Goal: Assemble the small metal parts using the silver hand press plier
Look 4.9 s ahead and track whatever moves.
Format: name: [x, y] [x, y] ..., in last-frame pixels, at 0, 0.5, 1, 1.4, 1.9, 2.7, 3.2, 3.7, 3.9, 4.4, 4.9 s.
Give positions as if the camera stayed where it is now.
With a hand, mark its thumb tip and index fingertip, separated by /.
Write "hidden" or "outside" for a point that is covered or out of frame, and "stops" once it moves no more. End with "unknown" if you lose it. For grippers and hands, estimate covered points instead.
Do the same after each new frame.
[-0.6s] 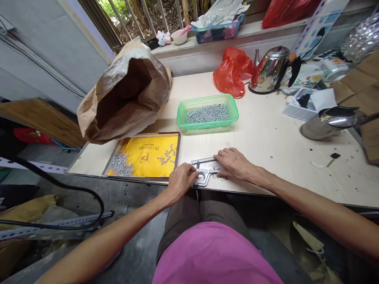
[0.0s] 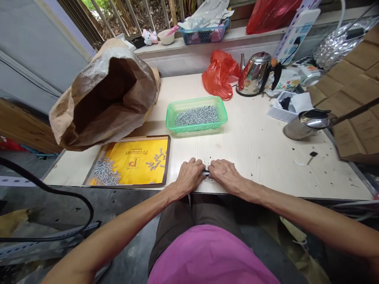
silver hand press plier: [205, 172] [195, 171] [198, 170] [198, 177] [192, 182] [197, 175] [198, 173] [199, 173] [198, 173] [197, 171] [206, 168]
small metal part: hidden hidden hidden hidden hidden [181, 179] [189, 181] [189, 182] [189, 182] [188, 180] hidden
left hand: [204, 176]/[203, 172] [216, 191]/[217, 178] [227, 210]/[222, 187] [223, 210]/[218, 189] [108, 176]/[113, 178] [179, 181]/[179, 183] [191, 182]/[185, 188] [193, 183]/[186, 190] [193, 184]/[186, 190] [191, 181]/[186, 186] [205, 174]/[205, 163]
right hand: [210, 173]/[210, 173] [209, 159]/[209, 157] [188, 188]/[190, 189] [169, 154]/[170, 153] [201, 149]/[196, 140] [212, 175]/[209, 175] [216, 175]/[210, 176] [209, 178]/[203, 156] [210, 180]/[200, 153] [208, 176]/[205, 159] [211, 174]/[210, 163]

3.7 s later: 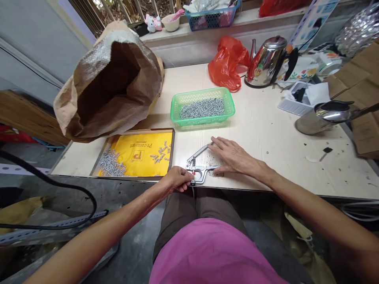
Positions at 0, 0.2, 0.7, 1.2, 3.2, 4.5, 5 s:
silver hand press plier: [204, 166] [203, 166] [202, 165] [212, 161] [203, 166] [202, 172] [198, 175]
left hand: [197, 176]/[190, 183] [198, 177]/[191, 183] [196, 174]/[191, 179] [210, 167]/[211, 157] [215, 185]/[219, 181] [152, 198]/[158, 189] [114, 162]/[117, 164]
right hand: [214, 172]/[208, 149] [215, 173]/[206, 146] [214, 169]/[210, 153] [217, 167]/[216, 157] [189, 174]/[190, 179] [180, 170]/[183, 173] [188, 114]/[188, 109]

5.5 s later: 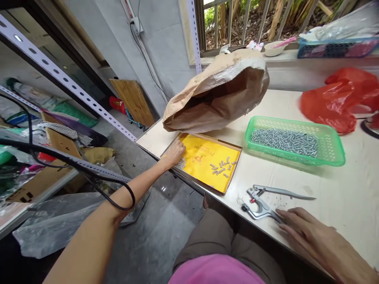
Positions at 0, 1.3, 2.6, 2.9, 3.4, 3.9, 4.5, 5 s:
silver hand press plier: hidden [278, 201] [279, 204] [277, 203] [275, 202] [278, 202] [280, 202] [292, 205]
left hand: [183, 150]/[184, 153] [267, 208]/[262, 210] [270, 215]/[262, 215] [270, 215]/[262, 215] [272, 215]/[262, 216] [274, 216]/[264, 215] [273, 209]/[266, 206] [293, 216]/[293, 200]

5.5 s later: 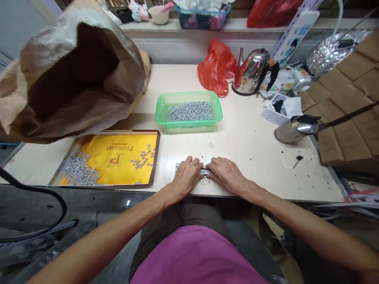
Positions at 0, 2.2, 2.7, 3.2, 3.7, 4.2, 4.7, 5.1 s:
silver hand press plier: [203, 170] [187, 178] [187, 172] [190, 171] stops
small metal part: hidden hidden [135, 169] [151, 172] [166, 174] [179, 175] [180, 181] [180, 183]
left hand: [202, 175]/[201, 170] [88, 169]/[92, 169] [132, 177]/[137, 176] [164, 179]/[168, 182] [169, 179]/[171, 180] [182, 175]/[177, 179] [183, 183]/[179, 187] [186, 185]/[177, 189]
right hand: [208, 174]/[210, 171] [205, 174]/[198, 167] [199, 179]/[194, 173] [201, 176]/[196, 173] [201, 175]/[197, 173] [201, 175]/[197, 173] [201, 176]/[198, 172] [203, 181]/[194, 150]

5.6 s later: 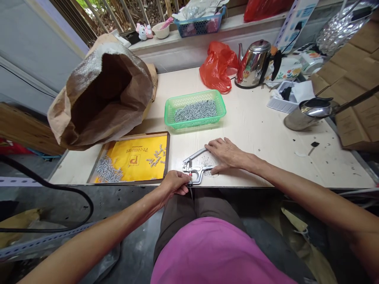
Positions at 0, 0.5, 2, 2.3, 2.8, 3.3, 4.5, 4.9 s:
silver hand press plier: [200, 166] [199, 166] [196, 169] [195, 171] [183, 178] [183, 178] [198, 170] [198, 169]
left hand: [194, 178]/[190, 182] [194, 178]/[190, 184] [221, 188]/[219, 174] [224, 202]/[221, 180] [177, 196]/[178, 193] unknown
right hand: [212, 173]/[205, 149] [211, 170]/[209, 154] [203, 153]/[202, 153] [186, 183]/[188, 184] [153, 163]/[155, 164] [193, 163]/[191, 158] [209, 174]/[209, 171] [210, 177]/[205, 150]

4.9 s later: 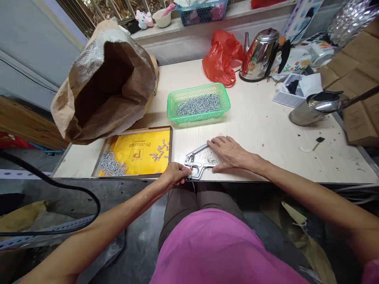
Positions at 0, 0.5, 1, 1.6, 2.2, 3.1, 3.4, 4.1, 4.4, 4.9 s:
silver hand press plier: [201, 163] [203, 161] [210, 159] [198, 161] [197, 163] [196, 166] [196, 166] [205, 159] [206, 158] [202, 159]
small metal part: hidden hidden hidden hidden hidden hidden hidden [193, 162] [192, 163] [184, 156]
left hand: [195, 172]/[190, 176] [199, 168]/[197, 163] [210, 166]/[208, 156] [216, 177]/[218, 165] [226, 197]/[223, 178] [123, 166]/[124, 168] [120, 168]/[122, 169] [193, 164]/[193, 167] [190, 166]/[192, 169] [185, 157]/[184, 157]
right hand: [213, 171]/[208, 145] [212, 167]/[212, 156] [216, 164]/[216, 158] [215, 152]/[216, 151] [186, 178]/[189, 178] [193, 115]/[191, 106] [205, 156]/[199, 150] [223, 160]/[218, 161] [224, 160]/[219, 161] [195, 157]/[188, 152]

